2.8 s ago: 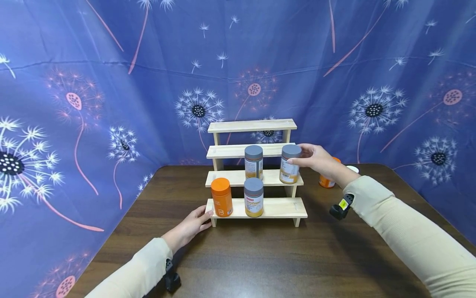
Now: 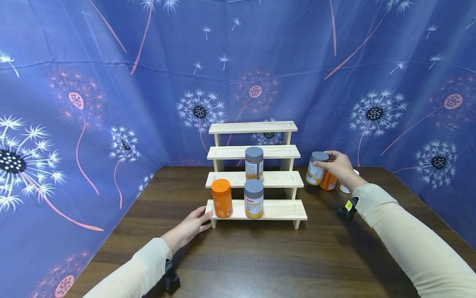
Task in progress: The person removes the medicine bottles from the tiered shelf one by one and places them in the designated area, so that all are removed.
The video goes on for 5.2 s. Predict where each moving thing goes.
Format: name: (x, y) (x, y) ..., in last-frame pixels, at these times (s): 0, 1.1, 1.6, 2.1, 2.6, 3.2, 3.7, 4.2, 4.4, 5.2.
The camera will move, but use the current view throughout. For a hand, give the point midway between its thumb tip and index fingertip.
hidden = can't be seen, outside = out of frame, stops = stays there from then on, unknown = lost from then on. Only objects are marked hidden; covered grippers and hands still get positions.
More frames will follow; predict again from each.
grey-lidded bottle with white and yellow label: (317, 168) (311, 173) stops
right hand: (325, 158) (319, 163) (319, 164) (318, 165) (319, 165) (320, 160) (322, 154) (321, 148) (319, 145) (305, 146)

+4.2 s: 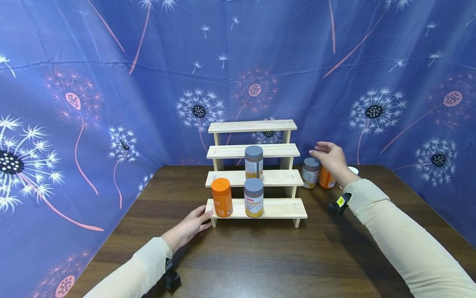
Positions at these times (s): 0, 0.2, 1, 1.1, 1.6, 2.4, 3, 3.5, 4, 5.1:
right hand: (320, 147) (319, 144) (305, 145) (303, 146) (291, 148) (270, 153) (260, 158) (259, 160) (260, 160) (269, 159)

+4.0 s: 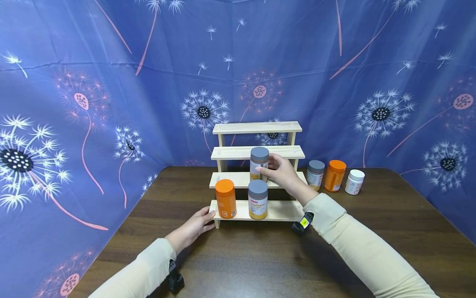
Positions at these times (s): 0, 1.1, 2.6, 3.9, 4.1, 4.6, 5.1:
grey-lidded bottle with white and yellow label: (260, 165) (267, 165) (294, 166) (345, 177) (351, 179) (363, 186) (365, 193)
right hand: (265, 161) (273, 160) (303, 159) (356, 172) (361, 175) (374, 182) (379, 189)

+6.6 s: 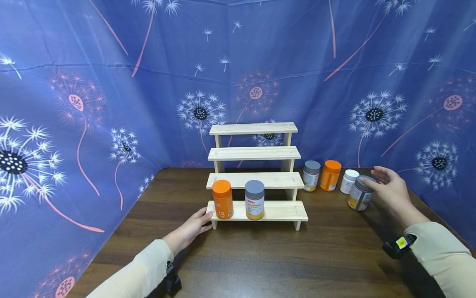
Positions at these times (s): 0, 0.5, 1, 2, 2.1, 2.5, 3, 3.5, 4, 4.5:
right hand: (376, 171) (368, 166) (356, 163) (325, 161) (322, 161) (311, 162) (291, 169) (274, 179) (263, 189) (259, 195)

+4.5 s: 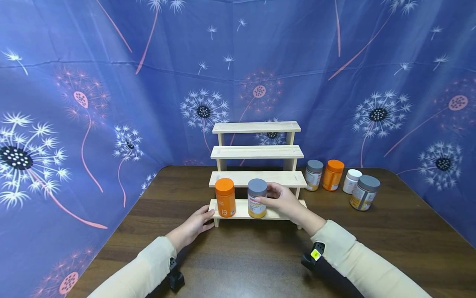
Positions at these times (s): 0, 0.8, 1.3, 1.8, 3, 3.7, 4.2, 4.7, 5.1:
grey-lidded bottle with white and yellow label and red logo: (257, 199) (260, 196) (265, 193) (278, 184) (309, 179) (323, 179) (329, 182) (333, 186) (336, 190)
right hand: (262, 194) (265, 190) (271, 186) (285, 176) (318, 172) (333, 173) (338, 175) unknown

